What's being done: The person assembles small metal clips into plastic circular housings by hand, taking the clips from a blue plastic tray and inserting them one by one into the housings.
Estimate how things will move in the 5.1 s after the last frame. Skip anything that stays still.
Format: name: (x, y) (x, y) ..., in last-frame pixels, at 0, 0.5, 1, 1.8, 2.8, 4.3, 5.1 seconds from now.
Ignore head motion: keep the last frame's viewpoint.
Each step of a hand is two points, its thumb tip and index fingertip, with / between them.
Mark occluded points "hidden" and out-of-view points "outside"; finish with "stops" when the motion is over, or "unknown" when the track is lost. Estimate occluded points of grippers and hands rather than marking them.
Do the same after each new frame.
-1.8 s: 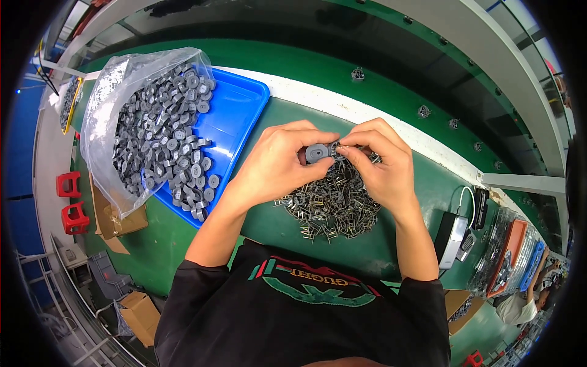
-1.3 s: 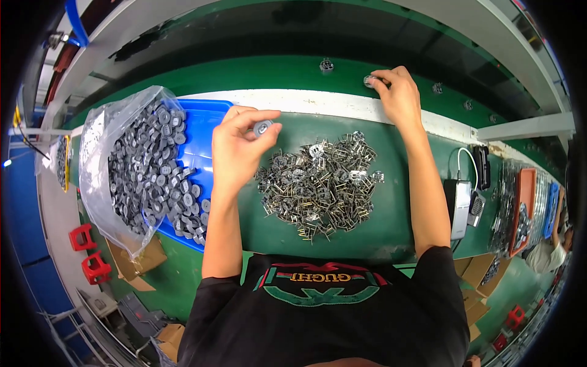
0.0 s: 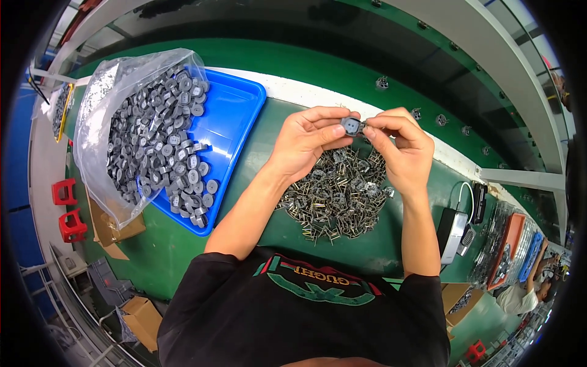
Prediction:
gray round plastic housing: (350, 126) (349, 126) (344, 112) (428, 104) stops
gray round plastic housing: hidden hidden hidden hidden (344, 147) (409, 96) (409, 96)
gray round plastic housing: hidden hidden hidden hidden (317, 151) (312, 110) (333, 122)
small pronged metal clip: (362, 128) (351, 124) (344, 112) (429, 103) stops
small pronged metal clip: hidden hidden hidden (375, 136) (364, 144) (409, 96) (409, 96)
small pronged metal clip: hidden hidden hidden hidden hidden (343, 145) (354, 136)
left hand: (338, 127)/(347, 109) (347, 133)/(354, 113) (340, 109)/(343, 97) (206, 133)/(200, 124) (329, 159)/(334, 125) (311, 108)/(318, 97) (317, 120)/(334, 104)
right hand: (365, 134)/(368, 123) (354, 128)/(359, 120) (374, 126)/(365, 115) (367, 140)/(368, 133) (363, 145)/(366, 134) (352, 146)/(342, 137) (354, 138)/(351, 118)

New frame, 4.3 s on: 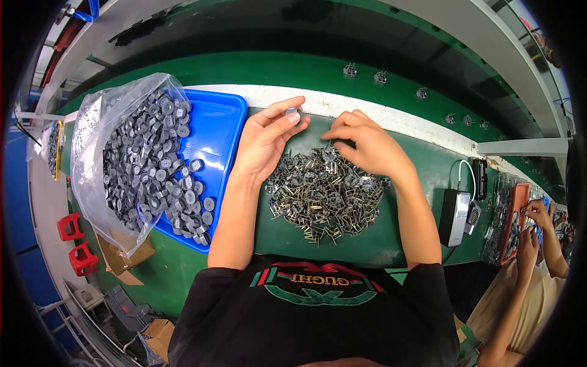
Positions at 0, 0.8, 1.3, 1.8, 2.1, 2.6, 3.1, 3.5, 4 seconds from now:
gray round plastic housing: (293, 114) (315, 123) (324, 127) (329, 134) (312, 84) (313, 62) stops
gray round plastic housing: hidden hidden hidden hidden hidden hidden (200, 149) (318, 148) (333, 138)
gray round plastic housing: hidden hidden hidden hidden hidden hidden (195, 156) (301, 150) (313, 139)
small pronged metal clip: (331, 144) (338, 135) (336, 137) (330, 134) (312, 84) (313, 61) stops
small pronged metal clip: hidden hidden hidden hidden hidden hidden (335, 135) (321, 149) (333, 137)
left hand: (293, 111)/(299, 99) (300, 124)/(315, 104) (317, 137)/(320, 111) (323, 142)/(324, 119) (311, 85)/(308, 76) (247, 97)/(240, 96) (206, 156)/(199, 139) (313, 159)/(314, 128) (326, 146)/(329, 119)
right hand: (341, 142)/(330, 135) (340, 135)/(334, 116) (339, 142)/(342, 130) (336, 136)/(335, 125) (347, 135)/(339, 124) (353, 135)/(342, 129) (341, 137)/(336, 127) (332, 147)/(330, 138) (337, 135)/(336, 124)

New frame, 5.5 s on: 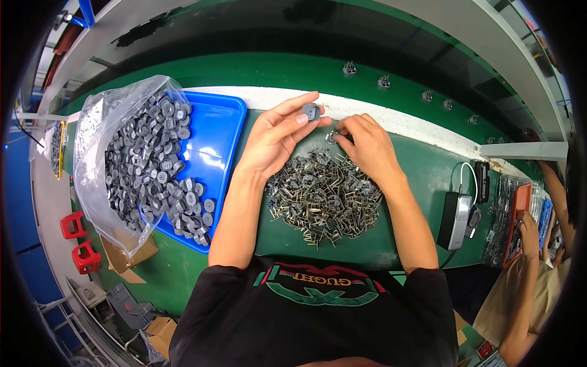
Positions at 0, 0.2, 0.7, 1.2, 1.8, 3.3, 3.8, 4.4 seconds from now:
gray round plastic housing: (311, 112) (319, 114) (335, 131) (329, 104) (381, 92) stops
gray round plastic housing: hidden hidden hidden hidden hidden (338, 171) (348, 132) (408, 111)
gray round plastic housing: hidden hidden hidden hidden hidden (315, 171) (325, 129) (311, 117)
small pronged metal clip: (331, 137) (336, 135) (339, 130) (330, 104) (381, 91) stops
small pronged metal clip: hidden hidden hidden hidden (354, 150) (340, 172) (351, 130) (408, 110)
left hand: (304, 114)/(314, 96) (310, 120)/(315, 99) (326, 142)/(329, 116) (319, 100)/(319, 89) (220, 100)/(230, 79) (329, 145)/(337, 158) (335, 136)/(331, 124) (313, 125)/(314, 103)
right hand: (336, 141)/(340, 132) (339, 135)/(341, 129) (343, 129)/(346, 125) (355, 134)/(351, 123) (355, 152)/(352, 144) (344, 164)/(347, 158) (344, 129)/(345, 117) (375, 114)/(372, 105)

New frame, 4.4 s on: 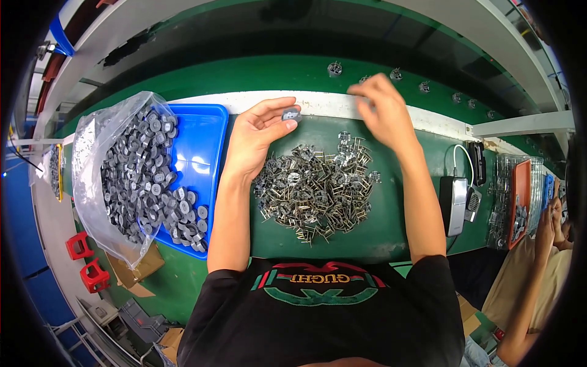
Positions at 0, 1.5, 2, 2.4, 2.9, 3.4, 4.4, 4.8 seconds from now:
gray round plastic housing: (291, 115) (296, 134) (247, 157) (328, 69) (391, 90) stops
gray round plastic housing: hidden hidden hidden hidden (184, 186) (223, 164) (301, 121) (330, 69)
gray round plastic housing: hidden hidden hidden hidden (179, 195) (214, 171) (293, 127) (279, 116)
small pronged metal clip: hidden (298, 131) (249, 153) (328, 69) (391, 90) stops
small pronged metal clip: hidden hidden hidden hidden (319, 149) (281, 168) (303, 119) (330, 68)
left hand: (295, 123)/(295, 101) (328, 152)/(313, 119) (311, 141)/(303, 118) (177, 188)/(169, 183) (197, 186)/(185, 176) (243, 171)/(236, 143) (310, 130)/(308, 108) (288, 123)/(281, 103)
right hand: (359, 105)/(356, 97) (328, 136)/(333, 131) (316, 121)/(314, 112) (342, 63)/(345, 58) (346, 138)/(346, 129) (327, 151)/(325, 139) (321, 116)/(319, 104) (335, 69)/(339, 60)

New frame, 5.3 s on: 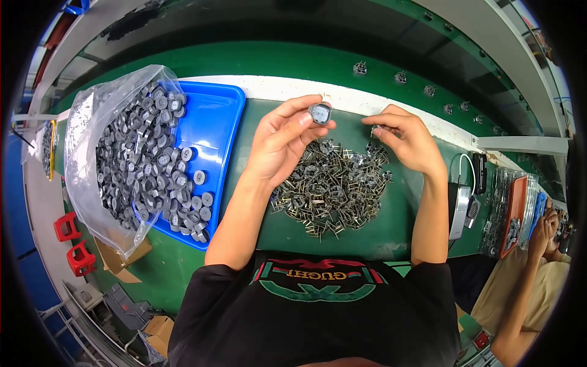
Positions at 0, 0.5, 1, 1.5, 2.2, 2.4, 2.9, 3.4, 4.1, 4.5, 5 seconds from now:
gray round plastic housing: (320, 113) (337, 129) (331, 129) (344, 65) (394, 80) stops
gray round plastic housing: (199, 177) (199, 177) (199, 177) (203, 173) (280, 109) (314, 119) (333, 133) (343, 139) (343, 69) (355, 72) (355, 72)
small pronged metal clip: (375, 131) (343, 127) (331, 128) (344, 65) (394, 79) stops
small pronged metal clip: hidden hidden hidden hidden (356, 153) (362, 134) (352, 138) (349, 137) (343, 68) (355, 71) (355, 71)
left hand: (306, 114)/(318, 96) (327, 131)/(340, 112) (328, 129)/(334, 111) (210, 172)/(201, 158) (276, 114)/(278, 83) (303, 124)/(314, 97) (326, 134)/(336, 116) (339, 150)/(340, 120) (190, 152)/(187, 116) (194, 156)/(183, 144) (271, 99)/(281, 87)
right hand: (378, 135)/(368, 125) (348, 133)/(352, 123) (337, 127)/(337, 116) (345, 60)/(351, 58) (370, 152)/(357, 143) (364, 137)/(360, 120) (355, 140)/(362, 126) (352, 137)/(358, 130) (346, 68)/(348, 65) (351, 145)/(354, 143) (365, 126)/(370, 124)

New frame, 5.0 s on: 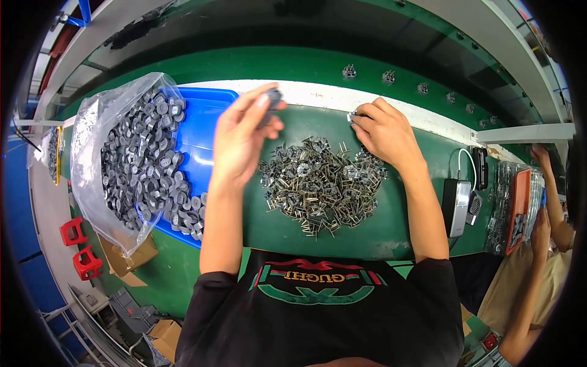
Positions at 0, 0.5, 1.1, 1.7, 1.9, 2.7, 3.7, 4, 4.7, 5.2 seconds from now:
gray round plastic housing: (273, 97) (317, 119) (335, 138) (324, 140) (322, 132) (363, 61) stops
gray round plastic housing: (264, 117) (301, 127) (324, 147) (314, 146) (307, 137) (292, 118) (312, 122) (320, 132) (333, 78) (335, 62)
small pronged metal clip: (352, 117) (346, 123) (336, 139) (324, 139) (333, 120) (363, 60) stops
small pronged metal clip: hidden hidden hidden hidden hidden (343, 148) (333, 128) (320, 130) (333, 77) (335, 60)
left hand: (263, 100)/(275, 89) (319, 135)/(317, 108) (336, 154)/(341, 134) (326, 157)/(331, 137) (318, 146)/(319, 125) (302, 126)/(297, 106) (317, 134)/(309, 107) (330, 143)/(319, 121) (235, 149)/(221, 138) (184, 177)/(172, 170)
right hand: (361, 124)/(365, 122) (353, 124)/(356, 119) (353, 143)/(355, 136) (335, 145)/(334, 134) (328, 134)/(325, 124) (352, 147)/(347, 137) (340, 129)/(342, 121) (330, 130)/(334, 125) (336, 79)/(337, 72) (374, 119)/(369, 109)

